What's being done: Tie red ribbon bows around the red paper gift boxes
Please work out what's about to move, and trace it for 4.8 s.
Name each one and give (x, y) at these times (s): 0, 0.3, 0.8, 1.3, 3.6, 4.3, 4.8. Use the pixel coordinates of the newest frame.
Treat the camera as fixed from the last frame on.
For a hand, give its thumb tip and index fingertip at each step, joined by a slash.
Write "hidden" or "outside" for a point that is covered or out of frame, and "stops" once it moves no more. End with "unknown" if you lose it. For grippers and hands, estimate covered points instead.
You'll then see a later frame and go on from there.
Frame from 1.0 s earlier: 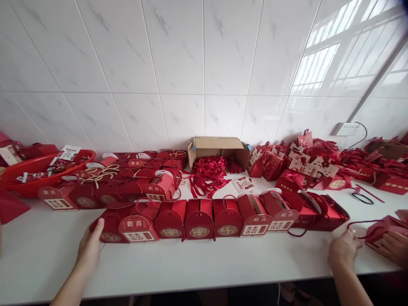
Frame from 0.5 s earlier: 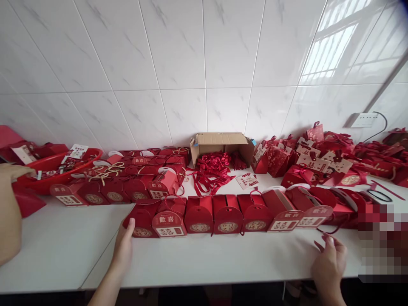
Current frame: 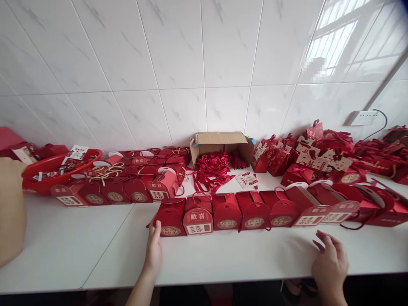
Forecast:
row of red gift boxes with cord handles: (253, 212) (269, 209) (302, 205) (327, 202) hidden hidden (370, 201)
red floral paper gift box: hidden hidden hidden hidden (140, 206) (140, 206) (193, 225)
left hand: (157, 221)/(160, 212) (177, 218)/(175, 210) (210, 216)/(205, 206) (230, 216)/(229, 205) (197, 235)/(193, 224) (144, 207)/(110, 204) (188, 226)/(180, 217)
right hand: (324, 238)/(322, 236) (323, 238)/(318, 235) (282, 238)/(277, 238) (231, 245)/(226, 228) unknown

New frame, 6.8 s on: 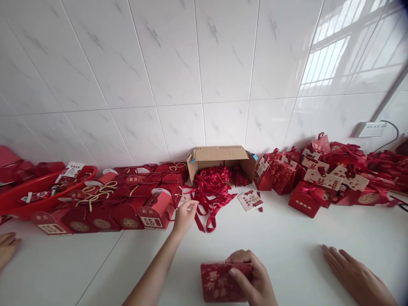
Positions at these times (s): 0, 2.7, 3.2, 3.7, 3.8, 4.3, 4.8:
red floral paper gift box: (224, 282) (231, 274) stops
red ribbon strap: hidden outside outside outside outside outside (275, 305)
right hand: (231, 270)/(230, 270) (388, 303)/(342, 298) outside/(366, 300) (304, 284)/(292, 279) outside (239, 285)/(236, 285) (236, 275)/(231, 274)

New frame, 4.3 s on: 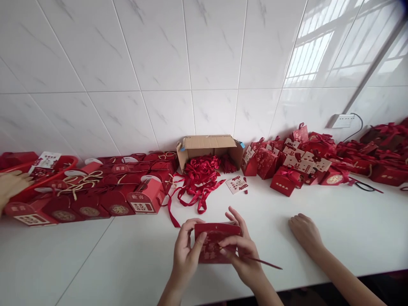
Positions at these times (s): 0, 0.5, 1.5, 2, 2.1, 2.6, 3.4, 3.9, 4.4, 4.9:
red floral paper gift box: (215, 242) (214, 242) (217, 252) (223, 274) (224, 280) outside outside (218, 255) (222, 271) (222, 275)
red ribbon strap: (258, 260) (250, 260) (245, 247) (238, 248) (236, 248) (227, 249) (249, 273) (247, 294) (242, 275) (241, 274)
left hand: (203, 232)/(199, 225) (203, 234)/(206, 220) (208, 244)/(214, 246) (217, 234)/(225, 223) (232, 239)/(240, 229) (206, 228)/(214, 229) (227, 282)/(236, 280) (222, 284)/(235, 292) (219, 268)/(220, 258) (223, 269)/(230, 265)
right hand: (222, 250)/(219, 250) (219, 243)/(215, 242) unknown

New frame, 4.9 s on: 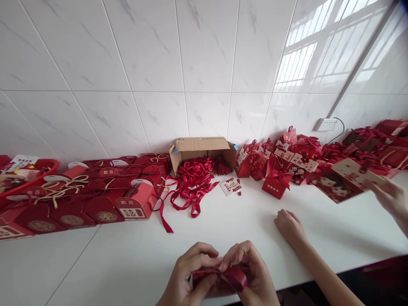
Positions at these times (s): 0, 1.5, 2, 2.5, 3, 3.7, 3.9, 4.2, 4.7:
red floral paper gift box: (215, 281) (257, 207) (271, 187) (283, 179) stops
right hand: (229, 270)/(236, 267) (255, 233)/(269, 224) (259, 205)/(262, 198) (258, 198)/(262, 192) (255, 240)/(259, 224) (259, 242)/(260, 228) (259, 242)/(260, 229) (259, 243)/(260, 230) (258, 238)/(260, 229)

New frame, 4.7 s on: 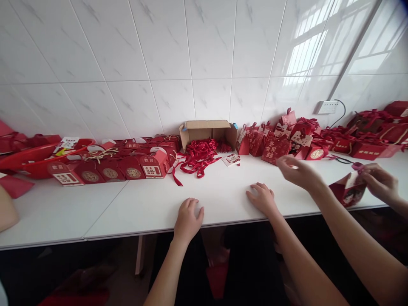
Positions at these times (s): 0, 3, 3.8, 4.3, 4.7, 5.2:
red floral paper gift box: (257, 144) (250, 136) (209, 167) (215, 160) (206, 143) (173, 133)
red ribbon strap: hidden hidden (206, 158) (212, 150) (195, 172) (195, 172)
left hand: (201, 206)/(201, 202) (195, 186)/(196, 176) (205, 147)/(205, 151) (202, 145)/(203, 145) (206, 132)/(203, 125) (173, 119)/(168, 117)
right hand: (248, 189)/(251, 185) (253, 118)/(255, 121) (212, 150)/(217, 149) (220, 143)/(224, 146) (218, 130)/(216, 134) (236, 149)/(240, 153)

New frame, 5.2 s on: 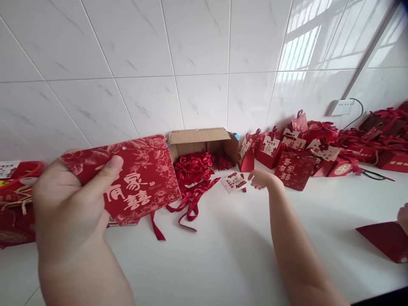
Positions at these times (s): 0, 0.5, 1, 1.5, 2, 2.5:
red floral paper gift box: (131, 180) (180, 194) (200, 208) (199, 206) (187, 210) (187, 210)
small brass fastener: hidden hidden (234, 190) (229, 192) (216, 198) (214, 203)
left hand: (123, 157)/(110, 153) (182, 174)/(178, 170) (199, 194)/(194, 193) (197, 191)/(196, 187) (213, 200)/(211, 201) (212, 202)/(209, 206)
right hand: (244, 174)/(249, 180) (235, 186)/(244, 191) (234, 190)/(233, 192) unknown

